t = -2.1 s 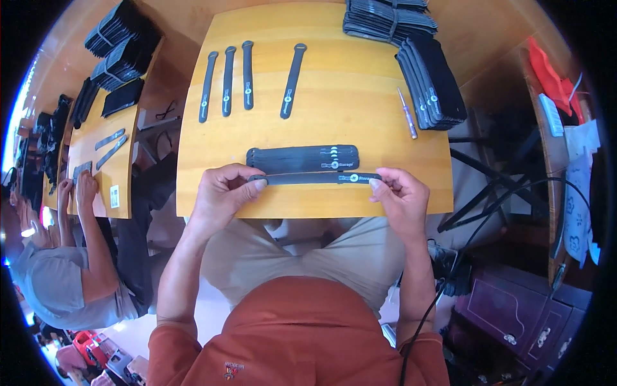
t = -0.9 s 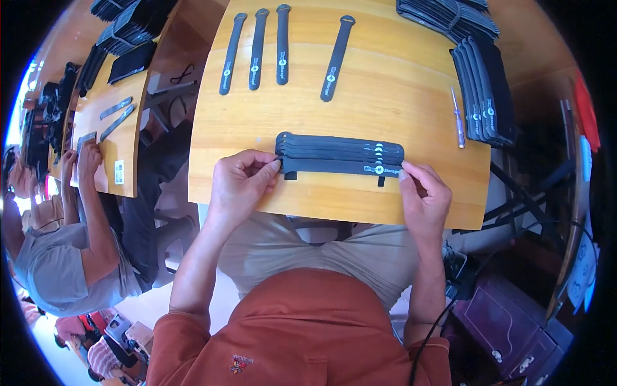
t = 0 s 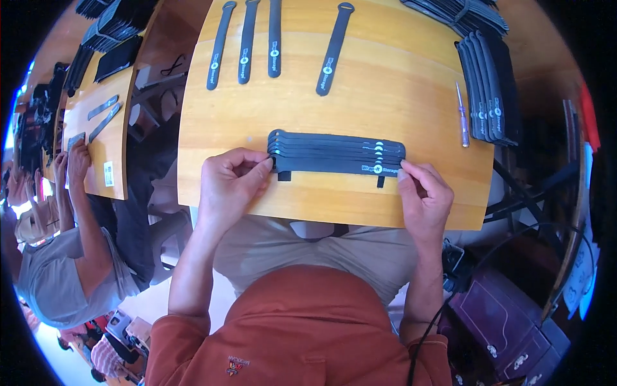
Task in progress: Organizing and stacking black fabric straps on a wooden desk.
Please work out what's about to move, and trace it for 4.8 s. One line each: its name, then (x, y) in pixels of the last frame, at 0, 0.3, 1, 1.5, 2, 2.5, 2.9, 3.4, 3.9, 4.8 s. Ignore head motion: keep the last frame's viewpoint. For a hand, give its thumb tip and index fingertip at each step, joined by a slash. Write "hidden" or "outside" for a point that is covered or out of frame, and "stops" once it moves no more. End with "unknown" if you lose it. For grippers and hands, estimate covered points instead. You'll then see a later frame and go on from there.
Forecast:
black fabric strap with logo: (335, 165) (334, 166) (333, 166) (336, 166) (339, 167) (339, 168) (336, 169) (334, 171) (337, 175) (327, 184)
left hand: (268, 161)/(268, 162) (269, 162)/(269, 162) (271, 164)/(270, 164) (269, 165)/(269, 164) (268, 164)/(268, 164) (268, 162)/(268, 165) (271, 160)/(270, 161) (270, 162)/(269, 162) (268, 162)/(260, 155) (299, 192)/(297, 156)
right hand: (402, 173)/(401, 164) (403, 173)/(402, 165) (403, 173)/(403, 165) (402, 173)/(402, 165) (401, 173)/(401, 165) (400, 175)/(400, 166) (401, 174)/(401, 167) (402, 171)/(402, 164) (401, 170)/(401, 161) (310, 200)/(323, 164)

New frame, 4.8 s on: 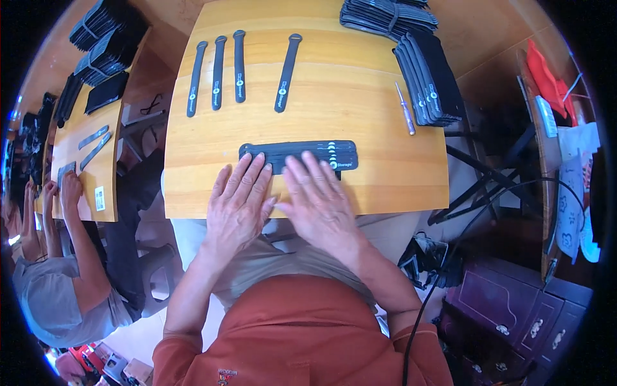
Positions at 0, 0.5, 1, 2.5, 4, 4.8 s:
black fabric strap with logo: (287, 72) (287, 72) (297, 68) (295, 192) (298, 171) (299, 171)
left hand: (271, 199)/(266, 167) (258, 205)/(250, 167) (263, 201)/(252, 167) (242, 196)/(244, 189) (245, 177)/(244, 176) (243, 178)/(243, 178)
right hand: (281, 205)/(288, 171) (324, 175)/(331, 152) (291, 110)/(292, 104) (353, 189)/(354, 179) (359, 171)/(359, 163) (359, 170)/(359, 165)

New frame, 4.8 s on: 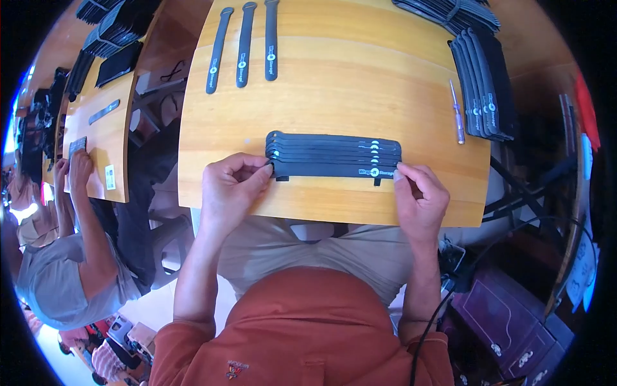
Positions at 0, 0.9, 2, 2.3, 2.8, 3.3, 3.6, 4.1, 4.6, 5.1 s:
left hand: (268, 167)/(268, 166) (268, 169)/(268, 168) (267, 167)/(266, 169) (266, 166)/(264, 168) (267, 165)/(265, 165) (267, 168)/(265, 166) (268, 167)/(265, 165) (268, 167)/(263, 165) (268, 165)/(263, 163) (277, 173)/(267, 153)
right hand: (398, 173)/(398, 167) (398, 174)/(399, 168) (398, 177)/(397, 170) (397, 177)/(396, 169) (397, 176)/(396, 168) (397, 174)/(397, 167) (398, 174)/(397, 167) (395, 175)/(395, 162) (307, 202)/(324, 158) (350, 199)/(369, 160)

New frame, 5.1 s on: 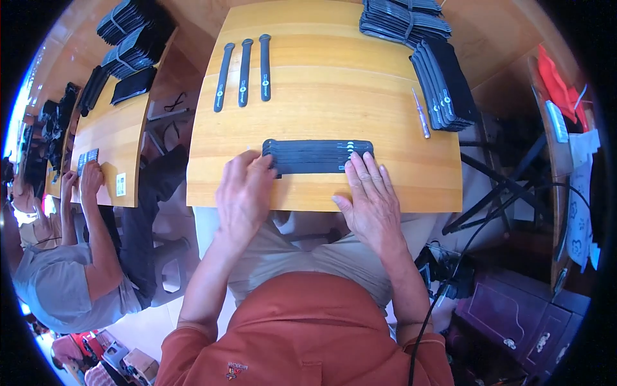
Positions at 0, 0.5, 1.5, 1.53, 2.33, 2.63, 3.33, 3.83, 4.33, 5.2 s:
black fabric strap with logo: (265, 68) (265, 68) (268, 64) (270, 63) (282, 178) (276, 209) (311, 185) (317, 174) stops
left hand: (273, 177)/(265, 159) (279, 213)/(268, 171) (249, 258)/(248, 270) (249, 255)/(248, 269) (274, 219)/(273, 173) (263, 198)/(270, 179) (259, 186)/(261, 183) (263, 176)/(264, 178) stops
right hand: (337, 199)/(350, 162) (337, 197)/(350, 165) (269, 98)/(276, 84) (271, 98)/(279, 86) (348, 207)/(348, 201) (342, 237)/(341, 229) (374, 191)/(373, 185) (376, 177)/(375, 170) stops

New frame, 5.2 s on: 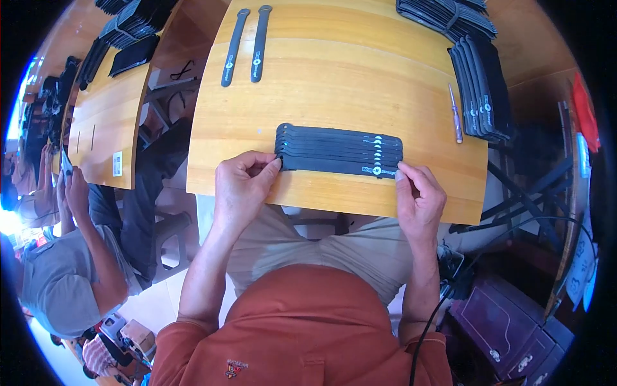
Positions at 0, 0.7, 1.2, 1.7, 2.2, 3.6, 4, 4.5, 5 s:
right hand: (400, 174)/(400, 165) (401, 172)/(401, 164) (402, 173)/(401, 165) (398, 175)/(398, 166) (399, 175)/(399, 167) (398, 174)/(399, 167) (400, 175)/(399, 167) (399, 175)/(398, 167) (375, 181)/(381, 161)

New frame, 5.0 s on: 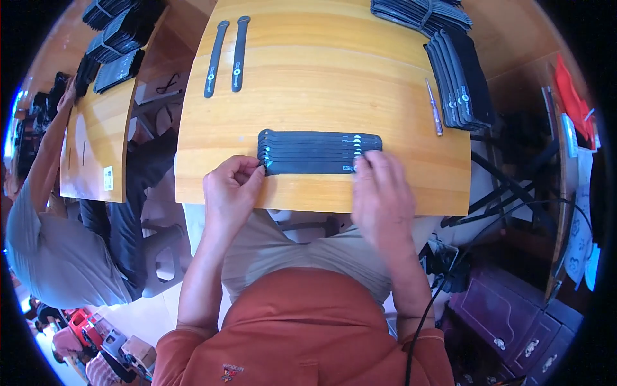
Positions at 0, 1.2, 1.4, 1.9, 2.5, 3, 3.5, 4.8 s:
black fabric strap with logo: (239, 53) (239, 53) (239, 53) (239, 53) (263, 49) (318, 99) (297, 212) (319, 180)
left hand: (260, 169)/(255, 166) (270, 200)/(260, 159) (266, 197)/(257, 161) (239, 178)/(233, 161) (244, 183)/(237, 167) (255, 206)/(254, 182) (250, 202)/(264, 194) (257, 177)/(259, 176)
right hand: (357, 180)/(362, 159) (335, 198)/(344, 165) (335, 198)/(346, 168) (274, 120)/(276, 102) (254, 93)/(262, 85) (363, 125)/(363, 121) (356, 230)/(358, 225) (380, 185)/(380, 175)

